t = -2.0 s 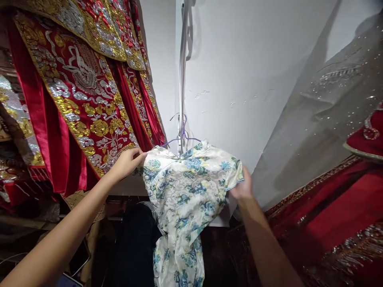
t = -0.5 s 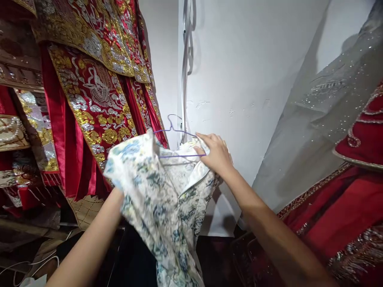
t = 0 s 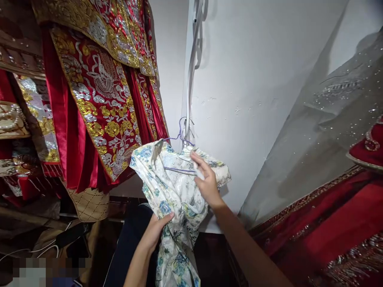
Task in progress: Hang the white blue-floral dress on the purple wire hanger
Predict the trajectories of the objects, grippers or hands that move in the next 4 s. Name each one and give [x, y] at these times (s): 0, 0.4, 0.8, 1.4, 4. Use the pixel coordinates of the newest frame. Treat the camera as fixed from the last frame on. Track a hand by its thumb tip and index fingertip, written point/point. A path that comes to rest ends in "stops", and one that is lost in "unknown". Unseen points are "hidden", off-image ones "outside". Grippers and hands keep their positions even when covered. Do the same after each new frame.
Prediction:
white blue-floral dress: [177, 209] [178, 212] [174, 207] [180, 211] [185, 236]
left hand: [173, 211]/[170, 201] [173, 231]/[169, 220] [179, 236]/[174, 224] [180, 232]/[179, 223] [162, 215]/[155, 220]
right hand: [196, 178]/[189, 156] [186, 224]/[186, 231] [182, 220]/[190, 232] [178, 233]/[174, 245] [218, 196]/[226, 202]

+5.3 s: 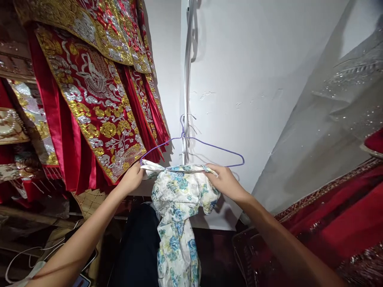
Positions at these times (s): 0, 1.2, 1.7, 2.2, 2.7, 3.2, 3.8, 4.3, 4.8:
white blue-floral dress: [178, 215] [195, 213] [192, 210] [197, 203] [142, 241] [179, 195] [180, 205] [182, 214] [180, 210]
purple wire hanger: [189, 150] [185, 144] [182, 142] [179, 132] [142, 153] [200, 137] [186, 154] stops
left hand: [145, 167]/[150, 167] [157, 142]/[154, 141] [157, 146]/[160, 143] [163, 143]/[164, 146] [158, 138]/[169, 144] unknown

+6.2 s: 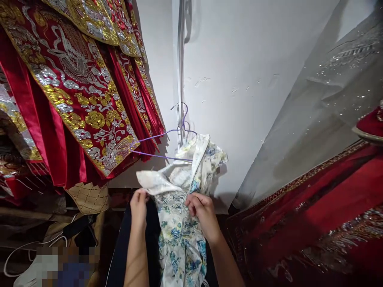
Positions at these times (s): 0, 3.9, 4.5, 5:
white blue-floral dress: [181, 211] [166, 197] stops
purple wire hanger: [178, 143] [162, 136] [170, 129] [170, 130]
right hand: [189, 196]/[187, 206] [200, 148]/[198, 127] [206, 143]/[203, 126] [208, 140]/[206, 125]

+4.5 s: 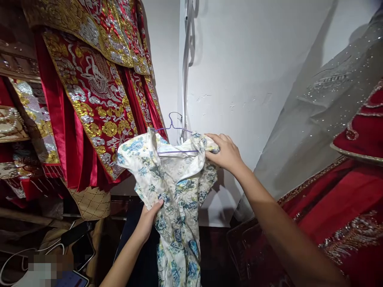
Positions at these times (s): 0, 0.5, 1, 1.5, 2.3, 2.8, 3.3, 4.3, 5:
white blue-floral dress: [174, 203] [173, 203] [173, 204] [173, 204] [179, 200] [176, 196] [174, 192] [169, 206] [193, 219]
purple wire hanger: [174, 140] [173, 141] [179, 147] [163, 153] stops
left hand: [163, 200]/[159, 190] [162, 199]/[156, 189] [159, 206]/[160, 201] [180, 232]/[178, 213] [189, 231]/[186, 216] [184, 220]/[188, 220] [181, 225]/[183, 226] [120, 156]/[123, 158] [170, 197]/[167, 201]
right hand: [207, 153]/[204, 138] [209, 151]/[208, 136] [215, 162]/[217, 145] [188, 214]/[191, 222] [189, 224]/[192, 235] [189, 205]/[189, 208] [191, 152]/[189, 155] [182, 209]/[183, 219] [176, 232]/[180, 246]

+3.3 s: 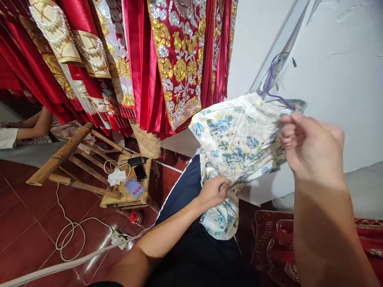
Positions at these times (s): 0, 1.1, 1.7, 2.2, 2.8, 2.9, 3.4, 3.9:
white blue-floral dress: [233, 159] [230, 170] [254, 190] [248, 199] [234, 204] [233, 207] [231, 197] [230, 182]
left hand: [229, 188]/[230, 190] [184, 108]/[187, 110] [228, 162]/[221, 165] [275, 171]/[285, 159] [217, 183]/[223, 186] [213, 187]/[223, 191] [204, 164]/[199, 163] [202, 127]/[204, 123]
right hand: [291, 116]/[286, 120] [244, 178]/[242, 187] [232, 194]/[233, 205] unknown

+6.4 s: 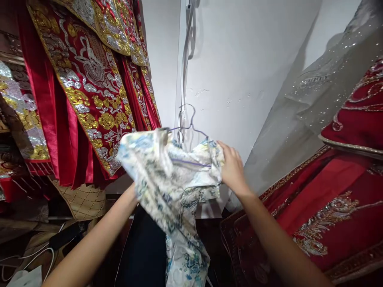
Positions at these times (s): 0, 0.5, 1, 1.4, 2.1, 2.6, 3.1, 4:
white blue-floral dress: [177, 199] [178, 205] [176, 202] [177, 204] [183, 200] [188, 204] [183, 205] [187, 227]
right hand: [215, 162]/[216, 141] [203, 175]/[202, 154] [177, 213]/[176, 214] [187, 211]/[191, 220] [196, 148]/[193, 153] [191, 151]/[189, 159] [187, 193]/[185, 204] [194, 189]/[192, 186]

